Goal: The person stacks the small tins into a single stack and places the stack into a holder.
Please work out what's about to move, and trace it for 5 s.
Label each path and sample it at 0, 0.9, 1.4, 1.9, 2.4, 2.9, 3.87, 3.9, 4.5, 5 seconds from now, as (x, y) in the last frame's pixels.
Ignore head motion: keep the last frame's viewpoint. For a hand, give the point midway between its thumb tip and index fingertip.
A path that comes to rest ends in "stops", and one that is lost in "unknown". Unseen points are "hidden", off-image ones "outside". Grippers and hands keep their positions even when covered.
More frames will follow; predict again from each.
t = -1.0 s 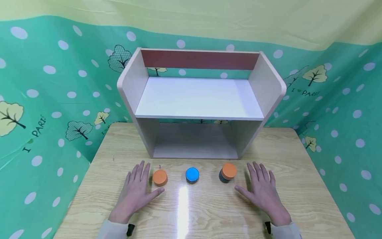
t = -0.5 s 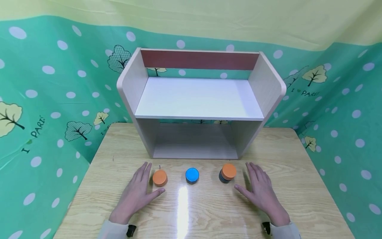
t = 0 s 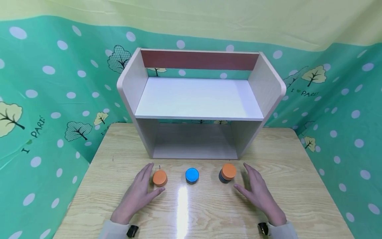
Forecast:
small orange tin: (160, 178) (160, 178) (160, 178) (160, 177) (160, 177) (161, 177) (170, 173) (171, 173) (179, 171) (184, 168)
left hand: (155, 177) (156, 178) (156, 178) (156, 178) (155, 178) (157, 177) (167, 172) (167, 172) (175, 170) (181, 167)
right hand: (238, 175) (234, 174) (230, 174) stops

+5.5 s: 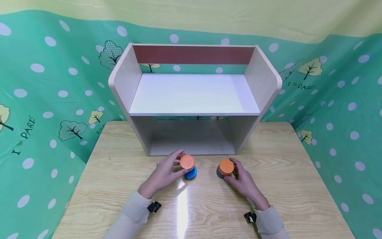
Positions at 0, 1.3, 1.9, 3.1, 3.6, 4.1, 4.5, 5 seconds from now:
small orange tin: (187, 163) (200, 160) (208, 159) (226, 161) stops
left hand: (184, 162) (198, 158) (206, 158) (226, 159) (230, 161) (229, 161) (221, 160) (206, 158)

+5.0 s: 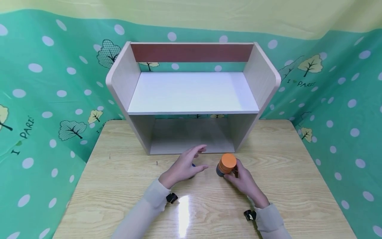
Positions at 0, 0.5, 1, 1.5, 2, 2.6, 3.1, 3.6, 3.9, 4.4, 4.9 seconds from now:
left hand: (206, 157) (194, 160) (189, 163) (188, 166) (187, 167) (187, 168) (187, 169) (187, 169) (187, 168) (187, 166) (187, 164)

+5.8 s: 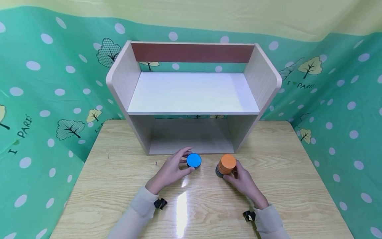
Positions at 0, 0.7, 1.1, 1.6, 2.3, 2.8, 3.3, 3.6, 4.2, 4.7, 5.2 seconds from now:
small blue-lidded tin: (194, 161) (195, 160) (196, 159) (199, 158) (204, 157) (207, 157) (213, 155) (216, 154) (222, 154) (227, 155) (230, 157)
left hand: (191, 160) (192, 159) (193, 158) (196, 157) (202, 155) (205, 154) (211, 153) (213, 152) (221, 152) (227, 153) (230, 155)

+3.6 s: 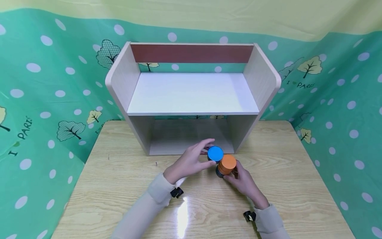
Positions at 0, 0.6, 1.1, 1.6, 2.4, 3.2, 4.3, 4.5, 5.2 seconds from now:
small blue-lidded tin: (215, 155) (222, 154) (227, 155) (230, 157) stops
left hand: (213, 152) (221, 152) (226, 153) (230, 155) (230, 156) (220, 159) (217, 167) (218, 167) (220, 168)

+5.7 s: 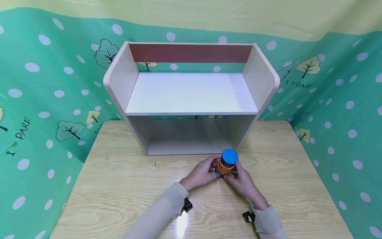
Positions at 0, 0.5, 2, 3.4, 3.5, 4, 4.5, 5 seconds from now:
small orange tin: (227, 165) (226, 164) (219, 165) (205, 166) (204, 166) (198, 166) (196, 164) (197, 162)
small blue-lidded tin: (229, 157) (229, 158) (221, 157) (207, 157) (205, 157) (199, 157) (197, 155) (197, 152)
orange and black tin: (223, 171) (223, 170) (216, 171) (203, 172) (203, 172) (197, 173) (195, 171) (195, 169)
left hand: (219, 167) (219, 167) (210, 167) (198, 168) (197, 168) (192, 168) (189, 167) (189, 165)
right hand: (225, 170) (225, 170) (217, 170) (205, 170) (204, 170) (198, 169) (196, 168) (196, 166)

